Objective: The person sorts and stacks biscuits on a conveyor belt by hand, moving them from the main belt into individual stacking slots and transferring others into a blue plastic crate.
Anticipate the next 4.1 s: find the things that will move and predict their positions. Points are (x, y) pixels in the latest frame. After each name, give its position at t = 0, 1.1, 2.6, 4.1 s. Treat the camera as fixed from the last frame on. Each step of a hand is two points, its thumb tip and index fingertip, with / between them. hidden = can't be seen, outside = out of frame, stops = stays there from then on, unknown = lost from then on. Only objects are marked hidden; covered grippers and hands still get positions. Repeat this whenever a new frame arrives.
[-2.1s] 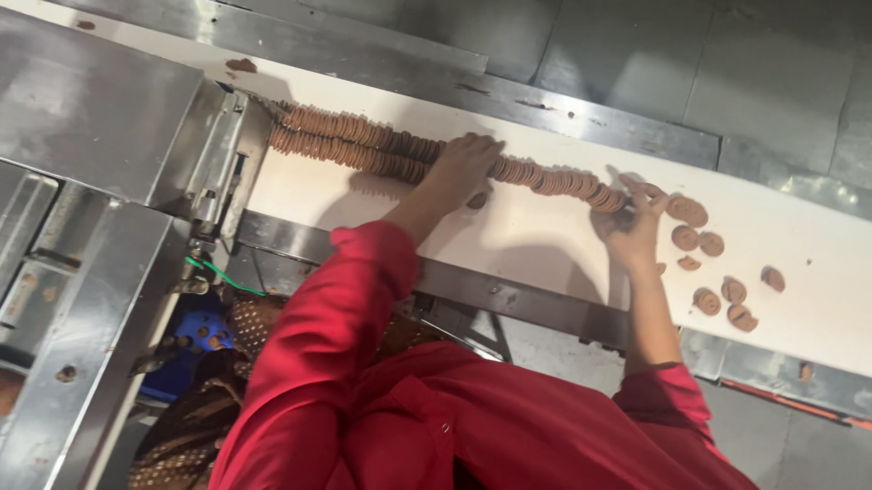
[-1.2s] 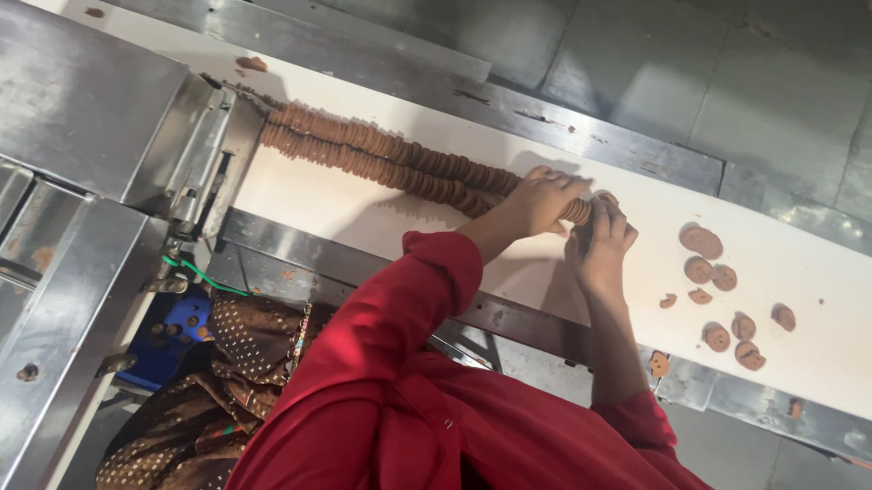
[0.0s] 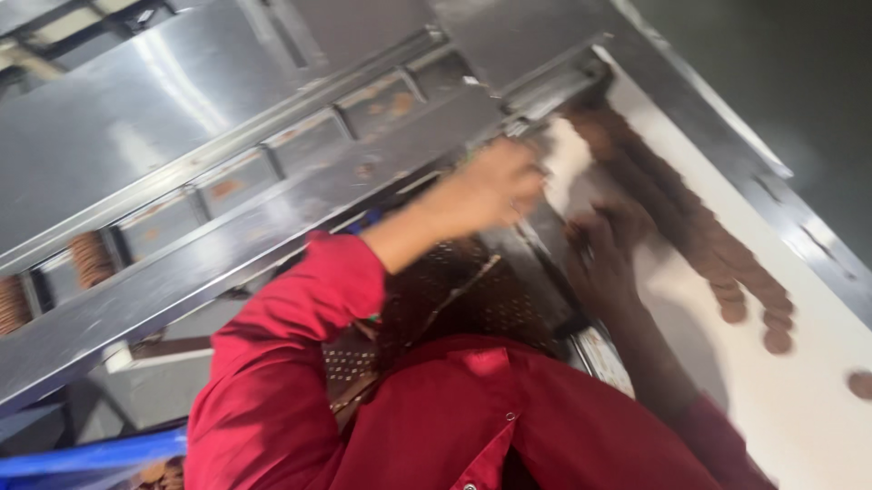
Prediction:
stack of brown biscuits: (599, 231) (335, 100) hidden hidden
stack of brown biscuits: hidden (667, 256) (695, 317) (284, 173)
stack of brown biscuits: hidden (691, 287) (725, 347) (353, 127)
left hand: (522, 212)/(534, 189) (300, 140)/(304, 114) (697, 356)/(727, 323) (503, 178)/(516, 155)
right hand: (572, 242)/(578, 219) (837, 420)/outside (708, 363)/(736, 341) (717, 342)/(741, 326)

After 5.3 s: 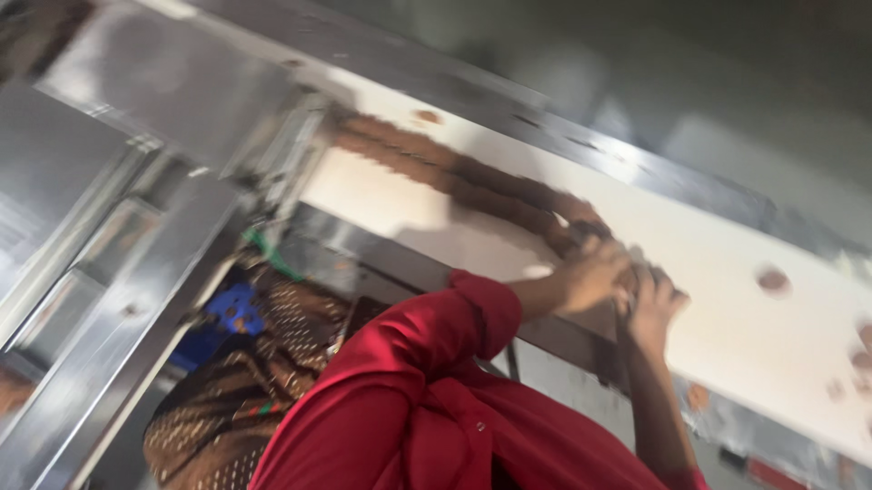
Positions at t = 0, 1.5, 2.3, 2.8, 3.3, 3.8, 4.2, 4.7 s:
stack of brown biscuits: (599, 259) outside outside outside outside outside hidden hidden
stack of brown biscuits: (638, 279) (47, 367) (47, 367) (47, 367) (47, 367) (47, 367) hidden hidden
stack of brown biscuits: hidden (542, 223) (578, 255) (505, 257) (112, 269) outside stops
stack of brown biscuits: hidden (586, 246) (611, 268) (551, 274) (129, 218) (25, 376) outside outside
stack of brown biscuits: hidden hidden hidden hidden hidden (606, 235) (606, 235) (608, 260)
stack of brown biscuits: hidden hidden hidden hidden hidden (672, 264) (672, 264) (654, 283)
left hand: (621, 300)/(625, 262) (287, 249)/(292, 228) (572, 271)/(586, 240) (544, 284)/(547, 246) (141, 282)/(126, 257) (133, 264)/(115, 242) (535, 248)/(539, 235) (612, 265)/(619, 256)
right hand: (611, 293)/(635, 264) (524, 274)/(543, 248) (598, 287)/(612, 253) (541, 282)/(555, 255) (177, 229)/(125, 182) (337, 252)/(304, 223) (683, 314)/(727, 290) (635, 295)/(661, 266)

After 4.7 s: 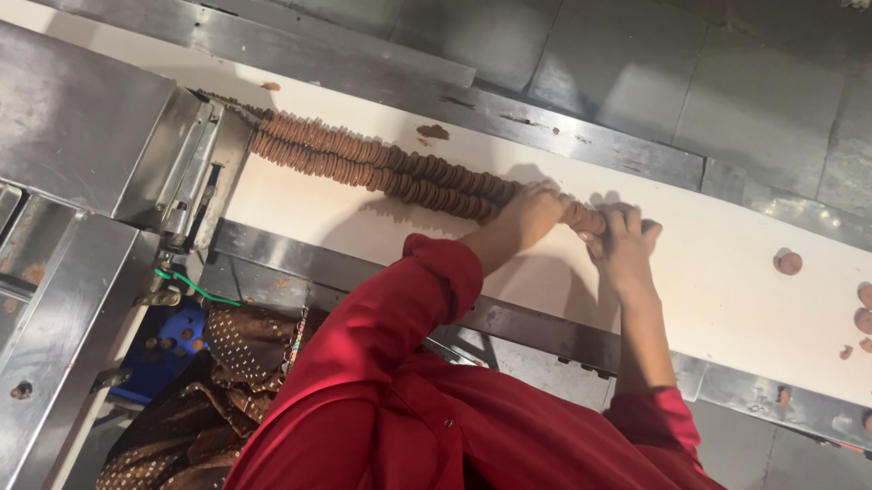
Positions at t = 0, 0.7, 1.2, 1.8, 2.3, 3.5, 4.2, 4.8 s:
stack of brown biscuits: (552, 207) (479, 204) outside outside outside outside hidden hidden
stack of brown biscuits: (593, 222) (581, 235) outside outside outside outside outside hidden
stack of brown biscuits: hidden hidden hidden hidden (499, 205) (204, 266) outside outside
stack of brown biscuits: hidden hidden hidden hidden (554, 225) (334, 265) (161, 317) (10, 361)
left hand: (557, 212)/(564, 202) (500, 216)/(502, 192) (50, 337)/(3, 301) outside (388, 250)/(394, 227) (254, 286)/(240, 261) (99, 284)/(21, 251) (551, 229)/(563, 201)
right hand: (581, 238)/(601, 205) (566, 230)/(584, 215) (88, 286)/(1, 244) (150, 311)/(79, 285) (557, 254)/(592, 231) (335, 269)/(313, 248) (282, 266)/(234, 245) (641, 272)/(658, 254)

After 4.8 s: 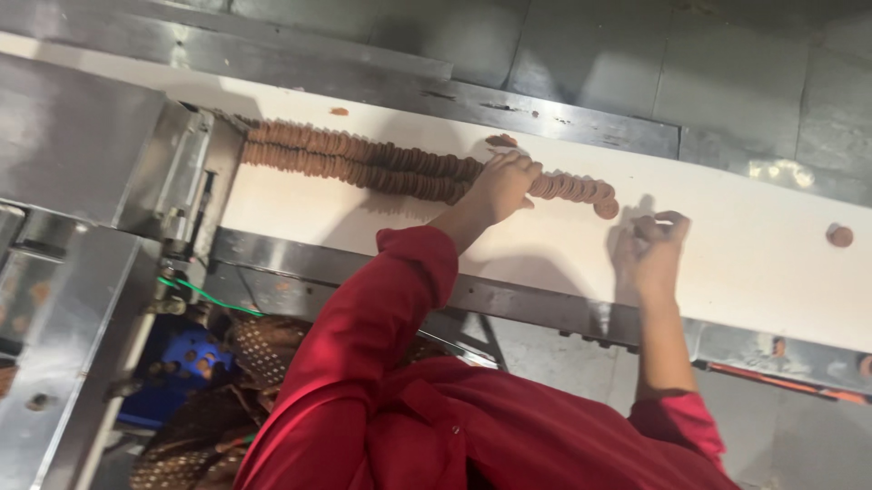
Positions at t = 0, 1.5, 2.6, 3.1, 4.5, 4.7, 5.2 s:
stack of brown biscuits: (525, 181) (182, 275) (4, 438) (4, 438) (4, 438) hidden hidden
stack of brown biscuits: (583, 191) (178, 337) (8, 404) (8, 404) (8, 404) (8, 404) hidden
stack of brown biscuits: hidden hidden (475, 196) (517, 207) outside outside outside
stack of brown biscuits: hidden hidden (546, 205) (560, 211) (35, 312) (42, 337) (59, 394)
stack of brown biscuits: hidden hidden hidden hidden hidden (525, 227) (557, 199)
stack of brown biscuits: hidden hidden hidden hidden hidden (584, 245) (622, 205)
left hand: (528, 205)/(536, 175) (242, 283)/(218, 263) (449, 223)/(454, 191) (507, 217)/(517, 196) (73, 366)/(7, 330) (105, 327)/(43, 313) (529, 211)/(534, 182)
right hand: (620, 237)/(634, 217) (286, 279)/(260, 253) (552, 240)/(576, 203) (554, 231)/(574, 199) (77, 316)/outside (310, 285)/(263, 265) (636, 237)/(661, 198)

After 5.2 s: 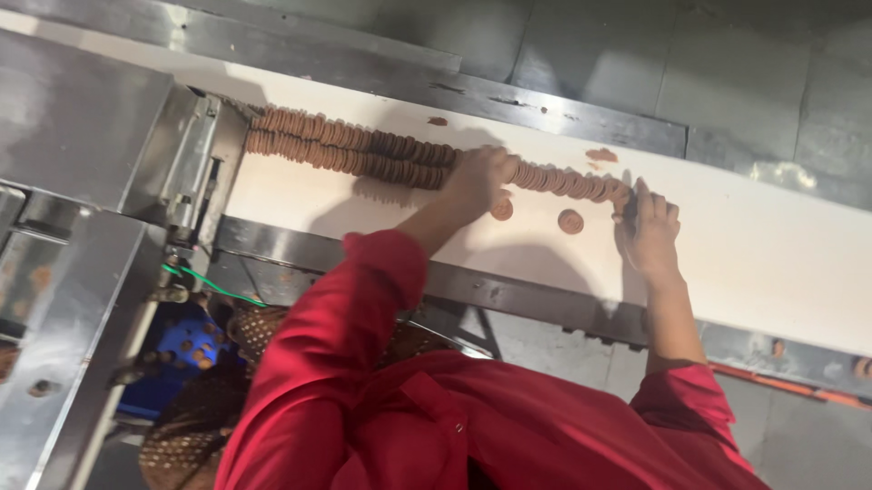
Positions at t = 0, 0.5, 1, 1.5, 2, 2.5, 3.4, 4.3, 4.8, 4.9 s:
stack of brown biscuits: (531, 177) (567, 194) (556, 204) (263, 184) outside outside outside outside hidden hidden
stack of brown biscuits: (599, 189) (605, 201) (589, 214) (476, 175) outside outside outside outside hidden hidden
stack of brown biscuits: hidden hidden hidden hidden hidden (463, 193) (534, 215) (37, 368) outside outside
stack of brown biscuits: hidden hidden hidden hidden hidden (512, 204) (568, 220) (64, 302) (14, 377) (14, 377)
left hand: (507, 194)/(513, 164) (565, 201)/(577, 180) (574, 220)/(587, 191) (357, 191)/(339, 161) (42, 443)/outside (195, 321)/(184, 303) (561, 228)/(555, 191) (103, 363)/(21, 316) (208, 271)/(199, 251) (322, 237)/(327, 221)
right hand: (615, 224)/(640, 185) (599, 219)/(614, 184) (579, 228)/(595, 197) (473, 170)/(481, 159) (67, 356)/outside (502, 240)/(506, 219) (556, 231)/(564, 198) (101, 316)/(84, 309) (467, 250)/(456, 224) (574, 235)/(579, 205)

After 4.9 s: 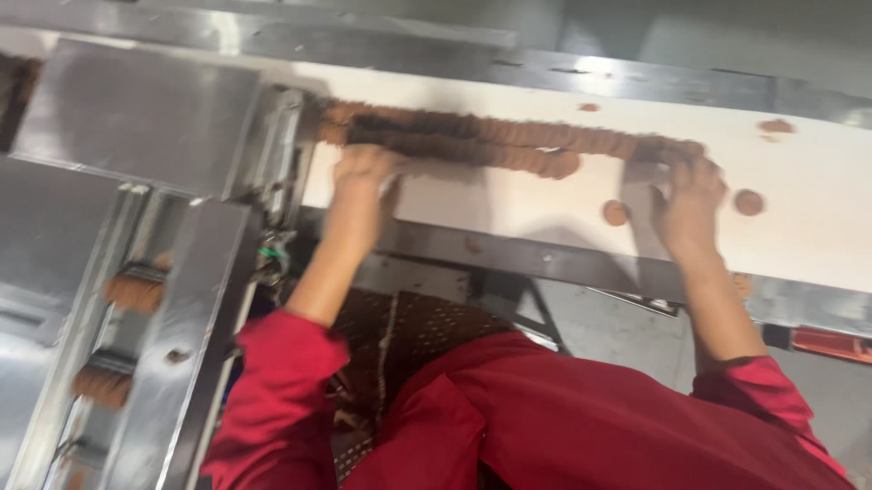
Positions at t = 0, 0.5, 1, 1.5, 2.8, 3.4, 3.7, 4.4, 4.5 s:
stack of brown biscuits: (606, 142) (646, 163) (665, 176) (440, 173) outside stops
stack of brown biscuits: (674, 150) (695, 177) (707, 181) (522, 214) (408, 302) stops
stack of brown biscuits: hidden hidden hidden hidden (572, 160) (582, 170) (597, 181) (209, 264) (148, 308)
stack of brown biscuits: hidden hidden hidden hidden (605, 173) (624, 182) (626, 188) (353, 211) (245, 209)
left hand: (393, 183)/(399, 166) (626, 178)/(639, 153) (678, 201)/(689, 163) (463, 191)/(462, 156) (375, 190)/(377, 179) (568, 174)/(576, 158) (606, 217)/(612, 172) (260, 249)/(231, 225) (190, 280)/(129, 246)
right hand: (634, 196)/(642, 163) (689, 200)/(712, 167) (677, 205)/(701, 172) (524, 210)/(518, 179) (748, 194)/(757, 185) (622, 199)/(655, 171) (617, 209)/(639, 171) (356, 225)/(333, 195) (271, 228)/(228, 191)

